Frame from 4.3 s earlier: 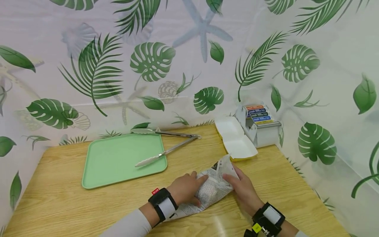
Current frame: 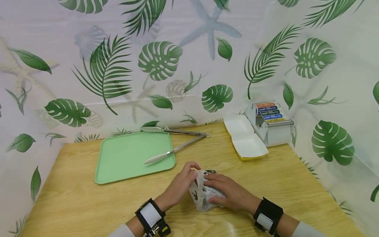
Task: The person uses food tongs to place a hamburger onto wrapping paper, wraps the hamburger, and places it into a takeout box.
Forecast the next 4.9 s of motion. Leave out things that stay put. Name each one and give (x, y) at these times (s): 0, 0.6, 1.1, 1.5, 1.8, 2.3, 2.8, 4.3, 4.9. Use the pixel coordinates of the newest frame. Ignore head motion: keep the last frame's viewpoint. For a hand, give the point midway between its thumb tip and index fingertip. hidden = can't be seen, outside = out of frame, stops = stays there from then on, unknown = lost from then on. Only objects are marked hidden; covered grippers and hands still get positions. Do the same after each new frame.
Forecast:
hamburger wrapped in newsprint-pattern paper: (203, 191) (202, 191) (203, 191) (208, 190) (209, 190) (211, 189) (213, 191) stops
left hand: (205, 168) (198, 191) (202, 188) (209, 188) (212, 185) (219, 187) stops
right hand: (211, 185) (210, 186) (211, 186) (212, 188) (212, 188) (215, 181) (219, 172) (227, 195) (227, 195)

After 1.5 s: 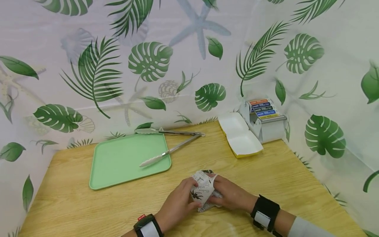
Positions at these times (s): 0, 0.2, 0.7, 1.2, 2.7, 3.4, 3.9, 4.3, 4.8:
left hand: (205, 187) (207, 184) (214, 186) (215, 185) (216, 184) (215, 184) (212, 188) stops
right hand: (208, 187) (208, 187) (211, 180) (214, 171) (223, 194) stops

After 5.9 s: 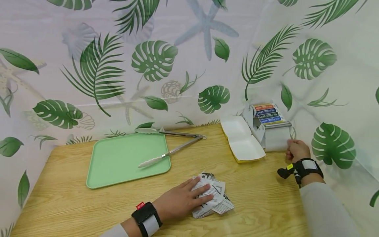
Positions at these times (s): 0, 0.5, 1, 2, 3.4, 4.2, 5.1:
yellow sticker label: (274, 123) (274, 123) (274, 123) (274, 123) (276, 128) (274, 116) (217, 189)
right hand: (285, 139) (285, 141) (286, 144) (286, 146) (286, 127) (275, 118) (222, 168)

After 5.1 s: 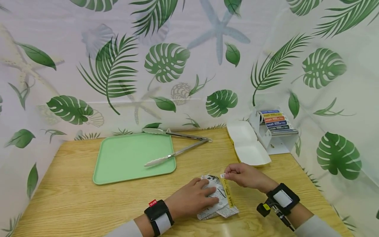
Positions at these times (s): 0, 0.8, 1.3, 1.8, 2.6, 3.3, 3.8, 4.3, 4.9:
hamburger wrapped in newsprint-pattern paper: (215, 197) (215, 197) (215, 198) (215, 199) (215, 199) (214, 199) (214, 199) (211, 200) (198, 202)
yellow sticker label: (227, 191) (226, 194) (227, 195) (225, 195) (226, 197) (225, 197) (225, 197) (221, 198) (208, 199)
left hand: (219, 196) (221, 193) (221, 193) (222, 192) (225, 194) (224, 194) (225, 196) (221, 197) (209, 199)
right hand: (228, 172) (223, 176) (224, 177) (233, 193) (234, 198) (234, 199) (233, 198) (253, 163) (249, 170)

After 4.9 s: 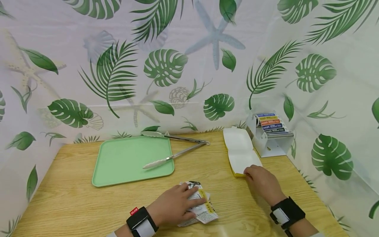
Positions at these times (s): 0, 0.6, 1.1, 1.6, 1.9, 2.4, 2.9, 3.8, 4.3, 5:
hamburger wrapped in newsprint-pattern paper: (195, 203) (182, 208) (170, 213) (167, 214) (167, 214) (163, 213) (166, 206) (218, 217) stops
yellow and white clamshell takeout box: (242, 152) (229, 179) (214, 195) (213, 194) (212, 194) (212, 194) (212, 194) (212, 194) (212, 194) (214, 197)
yellow sticker label: (205, 201) (193, 206) (181, 210) (178, 211) (179, 211) (177, 210) (181, 205) (234, 214) stops
left hand: (207, 200) (195, 204) (184, 208) (181, 209) (181, 208) (157, 194) (164, 189) (208, 200) (205, 208) (208, 210)
right hand: (246, 172) (231, 205) (220, 229) unknown

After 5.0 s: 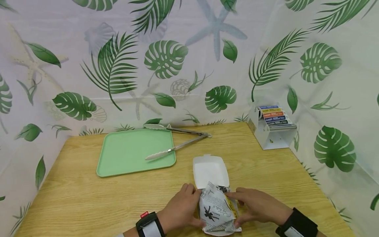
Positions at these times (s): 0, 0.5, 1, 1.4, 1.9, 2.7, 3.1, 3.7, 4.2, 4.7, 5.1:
yellow and white clamshell takeout box: (214, 188) (212, 189) (212, 188) (212, 188) (212, 188) (212, 191) (212, 190) (213, 190) (215, 203) (213, 207) (213, 208)
left hand: (208, 201) (207, 202) (210, 200) (209, 202) (210, 201) (201, 183) (199, 166) (198, 165) (206, 192) (205, 207) (205, 207)
right hand: (231, 202) (227, 202) (229, 201) (229, 201) (229, 201) (230, 173) (224, 162) (230, 158) (236, 187) (232, 207) (229, 207)

